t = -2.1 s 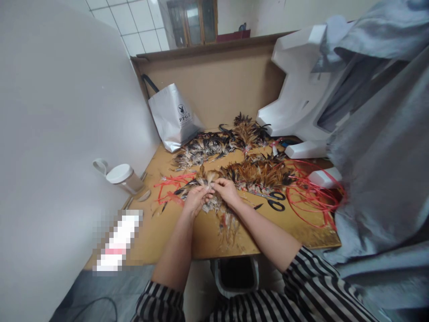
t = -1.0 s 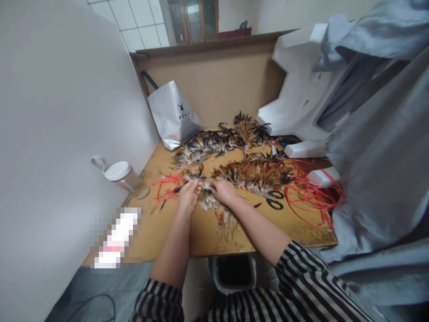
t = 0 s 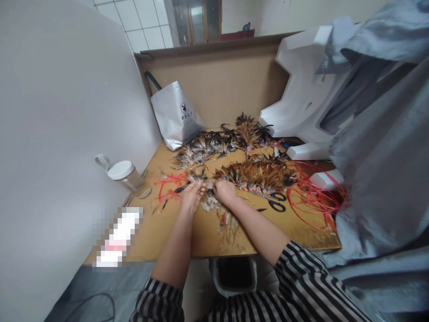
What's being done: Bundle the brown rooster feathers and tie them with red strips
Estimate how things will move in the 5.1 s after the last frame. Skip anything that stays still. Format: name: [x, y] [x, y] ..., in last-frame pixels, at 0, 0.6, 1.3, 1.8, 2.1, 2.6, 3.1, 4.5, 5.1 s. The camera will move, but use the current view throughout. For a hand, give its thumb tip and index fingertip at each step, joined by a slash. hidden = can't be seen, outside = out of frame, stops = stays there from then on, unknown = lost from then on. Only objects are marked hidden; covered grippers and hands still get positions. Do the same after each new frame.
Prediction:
small bunch of brown rooster feathers: [197, 176] [204, 177] [208, 178] [205, 178] [195, 175] [195, 176] [204, 180] [199, 182] [200, 182]
left hand: [203, 182]/[202, 182] [207, 184]/[207, 185] [209, 186]/[209, 188] [210, 187]/[210, 190] [199, 181]/[200, 180] [199, 181]/[200, 181] [211, 187]/[212, 186] [206, 188]/[205, 188] [207, 189]/[207, 188]
right hand: [215, 186]/[215, 188] [211, 182]/[213, 184] [209, 183]/[211, 184] [210, 182]/[211, 184] [218, 178]/[218, 180] [211, 184]/[213, 182] [219, 179]/[219, 181] [221, 184]/[219, 186] [223, 186]/[222, 187]

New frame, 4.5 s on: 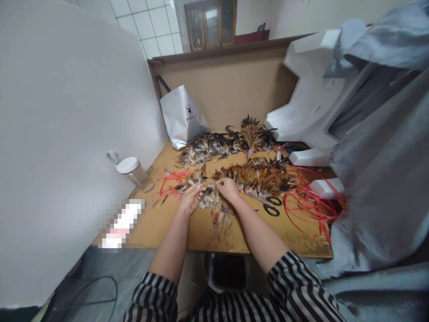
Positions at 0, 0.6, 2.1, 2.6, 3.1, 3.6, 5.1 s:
small bunch of brown rooster feathers: [196, 181] [197, 180] [199, 179] [201, 178] [205, 179] [204, 178] [197, 176]
right hand: [218, 184]/[216, 186] [219, 186]/[219, 187] [208, 187]/[208, 188] stops

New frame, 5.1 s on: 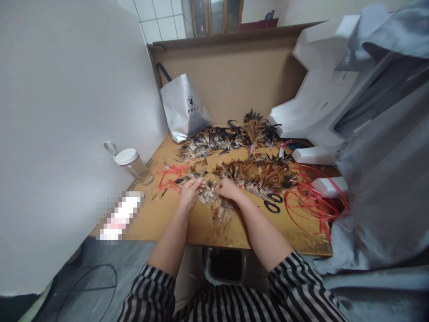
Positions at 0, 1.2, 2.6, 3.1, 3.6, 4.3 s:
small bunch of brown rooster feathers: [198, 171] [199, 173] [201, 174] [208, 175] [205, 174] [201, 176]
left hand: [202, 180]/[203, 181] [203, 182]/[205, 182] [205, 183]/[206, 183] [208, 185]/[210, 186] [206, 183]/[208, 183] [209, 186]/[210, 185]

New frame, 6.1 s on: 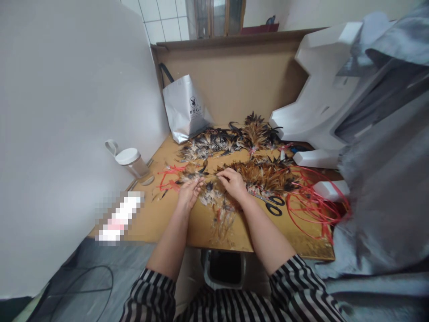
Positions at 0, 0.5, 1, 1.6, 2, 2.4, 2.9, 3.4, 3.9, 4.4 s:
small bunch of brown rooster feathers: [192, 174] [200, 177] [196, 174] [205, 176] [204, 177] [205, 176] [207, 177] [209, 180] [214, 178] [215, 178]
left hand: [199, 180]/[200, 178] [206, 185]/[208, 184] [203, 181]/[204, 180] [209, 185]/[210, 185] [210, 186]/[211, 188] [210, 185]/[211, 188] [213, 186]/[214, 191] [214, 189]/[216, 196] [216, 190]/[216, 194] [214, 190]/[215, 193]
right hand: [221, 177]/[217, 176] [220, 178]/[214, 177] [217, 176]/[217, 179] [213, 180]/[214, 182] [212, 181]/[212, 182] [212, 180]/[212, 180] [211, 182]/[214, 184] [211, 188]/[214, 189] stops

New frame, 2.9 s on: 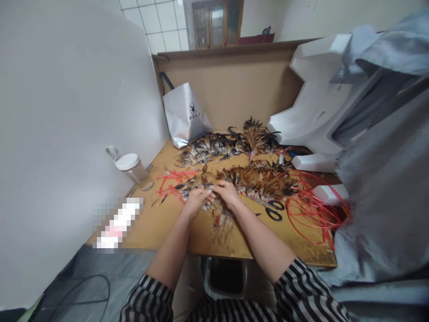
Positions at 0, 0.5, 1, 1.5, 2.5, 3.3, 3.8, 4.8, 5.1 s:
small bunch of brown rooster feathers: [206, 182] [208, 185] [213, 183] [215, 183] [201, 186] [183, 181] [187, 182] [193, 181] [193, 182]
left hand: [212, 191]/[214, 196] [214, 194]/[215, 201] [215, 195]/[215, 199] [214, 195]/[214, 198] [206, 190]/[208, 189] [189, 185]/[190, 183] [191, 187]/[192, 184] [197, 188]/[198, 187] [200, 189]/[201, 188]
right hand: [210, 187]/[213, 189] [210, 193]/[213, 194] [210, 191]/[212, 194] [210, 190]/[212, 192] [207, 194]/[207, 190] [215, 187]/[214, 188] [209, 197]/[209, 191] [210, 187]/[210, 186] [213, 186]/[212, 185]

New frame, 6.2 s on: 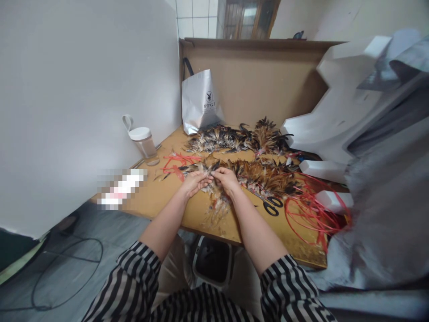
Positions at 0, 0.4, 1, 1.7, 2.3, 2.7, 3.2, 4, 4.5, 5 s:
small bunch of brown rooster feathers: [206, 167] [208, 168] [208, 167] [196, 162] [195, 161] [201, 164] [204, 165] [198, 164] [205, 166] [210, 163]
left hand: [208, 175]/[210, 175] [209, 175]/[209, 178] [212, 177]/[211, 180] [201, 167]/[202, 167] [201, 168]/[203, 168] [205, 171]/[206, 170] [208, 173]/[208, 175] [204, 171]/[206, 170] [209, 175]/[211, 176] [211, 175]/[211, 178]
right hand: [211, 172]/[216, 175] [210, 173]/[214, 175] [211, 172]/[216, 175] [216, 176]/[214, 174] [217, 169]/[216, 168] [218, 167]/[219, 166] [221, 167]/[220, 165] [215, 170]/[217, 174] [211, 170]/[215, 173] [212, 172]/[215, 175]

